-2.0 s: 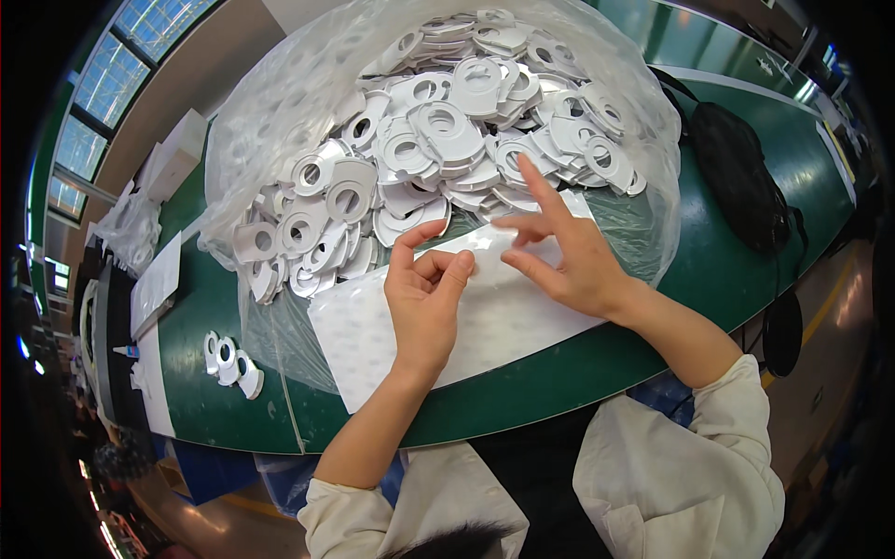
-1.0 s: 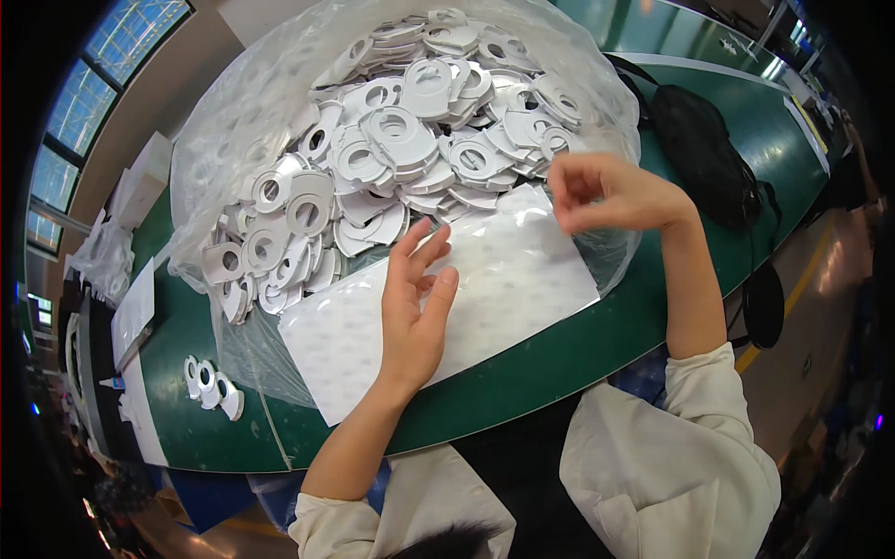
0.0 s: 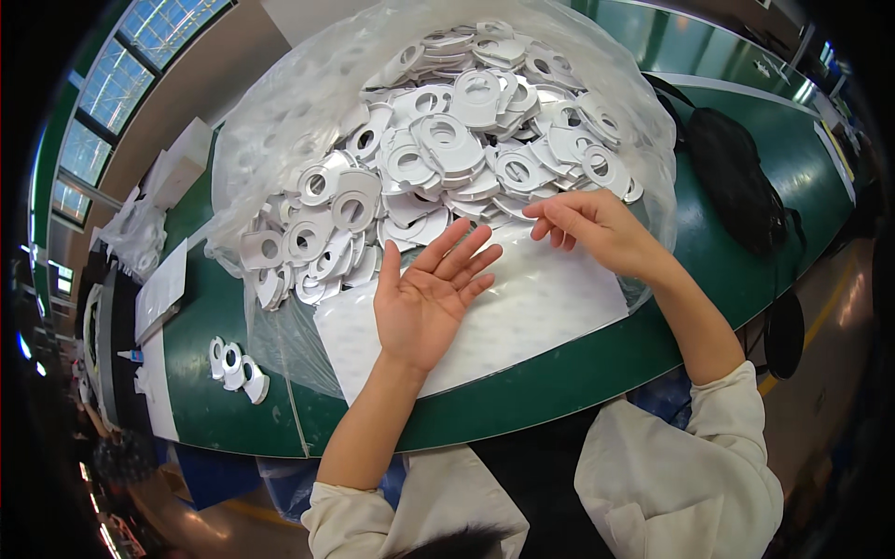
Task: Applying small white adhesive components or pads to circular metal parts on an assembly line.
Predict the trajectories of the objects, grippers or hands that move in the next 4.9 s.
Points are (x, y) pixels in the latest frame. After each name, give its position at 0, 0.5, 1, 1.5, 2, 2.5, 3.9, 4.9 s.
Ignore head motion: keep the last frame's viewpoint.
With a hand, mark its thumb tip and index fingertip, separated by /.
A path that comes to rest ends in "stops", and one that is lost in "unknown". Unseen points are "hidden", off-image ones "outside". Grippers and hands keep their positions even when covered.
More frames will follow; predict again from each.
white plate with round hole: (450, 143) (450, 143) (443, 128) (450, 254) (466, 260) (472, 258) (477, 264) (477, 264)
left hand: (388, 239)/(464, 222) (418, 170)/(390, 141) (450, 132)/(420, 126) (408, 215)/(436, 230) (423, 238)/(483, 232) (428, 235)/(486, 233) (430, 233)/(497, 243) (429, 234)/(495, 245)
right hand: (549, 210)/(527, 216) (546, 247)/(549, 228) (545, 254)/(553, 230) (553, 268)/(560, 241) (548, 266)/(553, 240) (553, 269)/(560, 256) (493, 243)/(500, 246) (494, 249)/(499, 238)

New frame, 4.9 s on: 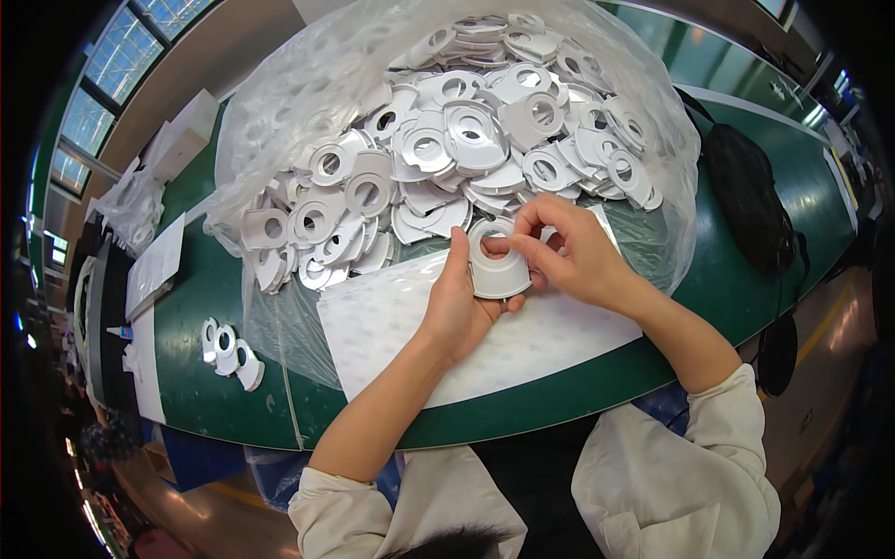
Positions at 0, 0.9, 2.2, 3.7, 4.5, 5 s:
white plate with round hole: (498, 260) (509, 265) (238, 268) (230, 315) stops
white plate with round hole: (474, 137) (474, 137) (474, 137) (484, 143) (473, 251) (500, 258)
left hand: (450, 225)/(517, 242) (458, 228)/(536, 256) (233, 272)/(213, 261) (462, 128)/(438, 128) (457, 219)/(494, 233) (452, 224)/(514, 234)
right hand: (518, 246)/(522, 235) (520, 231)/(533, 236) (583, 283)/(580, 265) (577, 297)/(582, 286) (583, 284)/(587, 274) (570, 206)/(575, 213)

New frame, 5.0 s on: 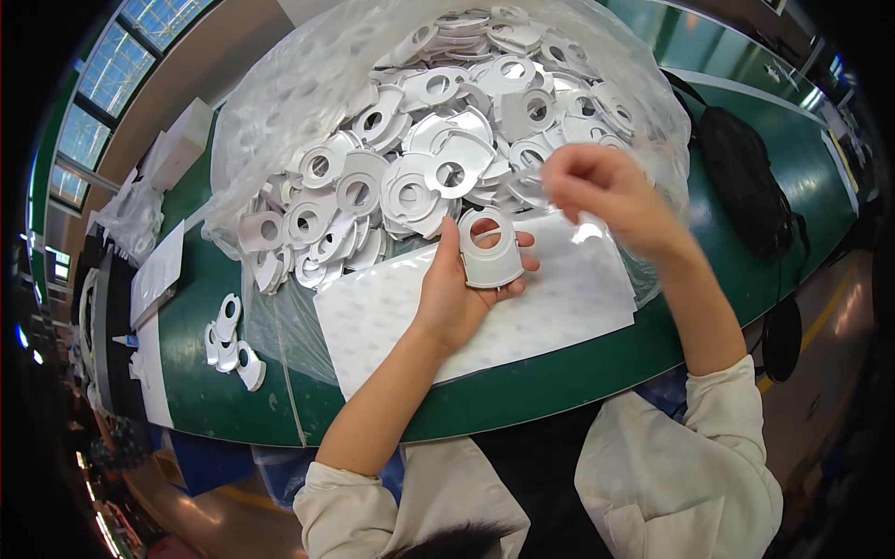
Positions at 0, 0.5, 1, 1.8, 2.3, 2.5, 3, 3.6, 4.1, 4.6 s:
white plate with round hole: (489, 249) (492, 250) (492, 249) (492, 253) (491, 254) (491, 253) (504, 260) (513, 267) (511, 267) (218, 285)
white adhesive ring: (529, 186) (486, 232) (486, 233) (484, 234) (481, 235) (481, 236) (501, 245) (512, 251) (512, 252) hidden
left hand: (442, 217)/(504, 224) (445, 216)/(508, 227) (443, 217)/(507, 228) (470, 221)/(509, 231) (493, 240)/(509, 232) (493, 241)/(509, 232) (516, 248)/(515, 227) (446, 216)/(512, 215) (444, 211)/(516, 220) (216, 283)/(193, 278)
right hand: (555, 193)/(561, 201) (507, 225)/(513, 229) (507, 228)/(512, 230) (506, 229)/(512, 231) (505, 235)/(513, 236) (508, 233)/(515, 229) (519, 225)/(516, 225) (514, 239)/(542, 231) (528, 241)/(540, 228) (588, 316)/(582, 286)

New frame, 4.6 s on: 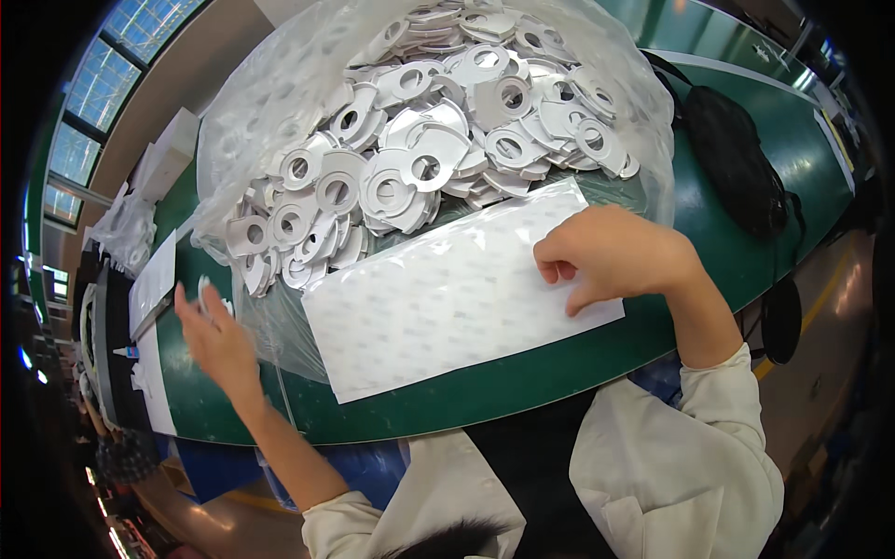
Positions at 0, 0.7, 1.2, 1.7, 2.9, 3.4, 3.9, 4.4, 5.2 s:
white plate with round hole: (207, 293) (216, 343) stops
white plate with round hole: (434, 159) (432, 152) (476, 250) (474, 244) (474, 249) (474, 249) (475, 249) (476, 251) (482, 254)
white adhesive ring: hidden hidden hidden (619, 356) (467, 231) (468, 233) (468, 234) (464, 233) (476, 238)
left hand: (205, 291)/(183, 288) (425, 191)/(423, 175) (435, 209)/(479, 225) (429, 214)/(493, 208) (425, 219)/(488, 229) (426, 220)/(490, 228) (426, 219)/(491, 228) (475, 242)/(495, 231) (483, 247)/(497, 230)
right hand: (573, 305)/(566, 274) (568, 301)/(566, 280) (576, 309)/(571, 290) (638, 341)/(645, 321) (487, 218)/(490, 223) (484, 224)/(486, 228) (484, 224)/(488, 229) (482, 228)/(489, 232) (496, 220)/(488, 219)

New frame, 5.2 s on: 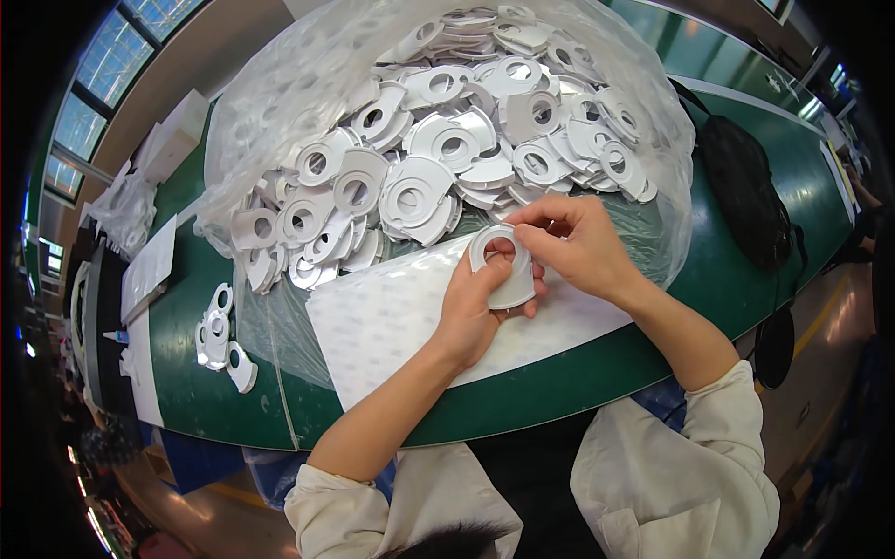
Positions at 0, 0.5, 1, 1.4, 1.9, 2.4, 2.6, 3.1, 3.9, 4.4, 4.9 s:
white plate with round hole: (503, 267) (515, 272) (507, 269) (343, 205) (267, 288) (230, 337) stops
white plate with round hole: (414, 191) (414, 191) (414, 191) (414, 191) (414, 191) (422, 188) (432, 190) (484, 264) (474, 246) (477, 245) (490, 259)
left hand: (504, 260)/(518, 244) (457, 225)/(528, 224) (452, 222)/(530, 240) (326, 224)/(332, 198) (289, 278)/(240, 251) (429, 223)/(396, 185) (428, 219)/(410, 168) (461, 239)/(465, 249) (427, 221)/(483, 219) (427, 219)/(487, 219) (437, 220)/(510, 238)
right hand: (520, 235)/(511, 233) (511, 246)/(540, 239) (526, 243)/(530, 234) (529, 219)/(534, 216) (540, 295)/(541, 278) (540, 294)/(542, 275) (540, 294)/(546, 274) (537, 296)/(543, 279) (537, 293)/(538, 279) (546, 317)/(553, 310) (512, 234)/(516, 240)

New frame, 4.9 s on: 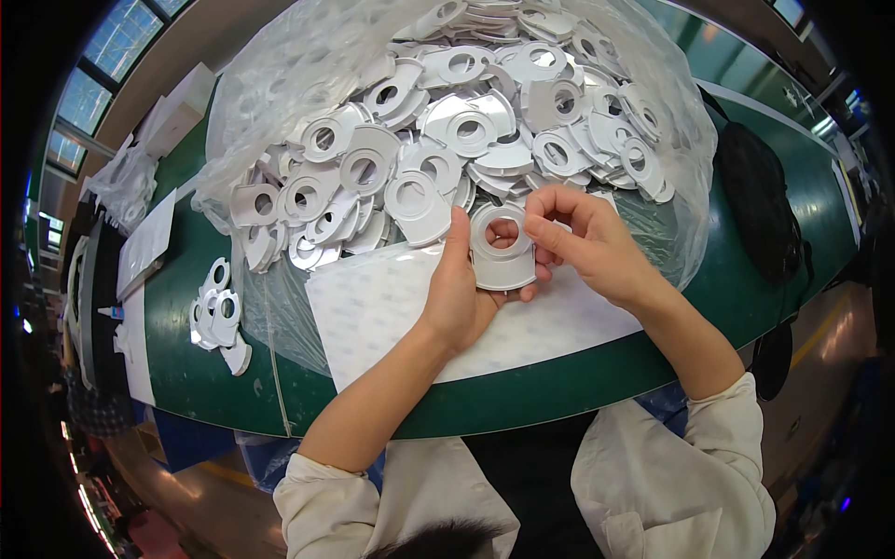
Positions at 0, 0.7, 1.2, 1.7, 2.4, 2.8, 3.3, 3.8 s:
right hand: (527, 225)/(531, 231) (528, 229)/(533, 232) (527, 229)/(533, 233) (526, 229)/(532, 236) (527, 229)/(531, 237) (525, 230)/(531, 236) (525, 235)/(533, 230) (550, 217)/(539, 203)

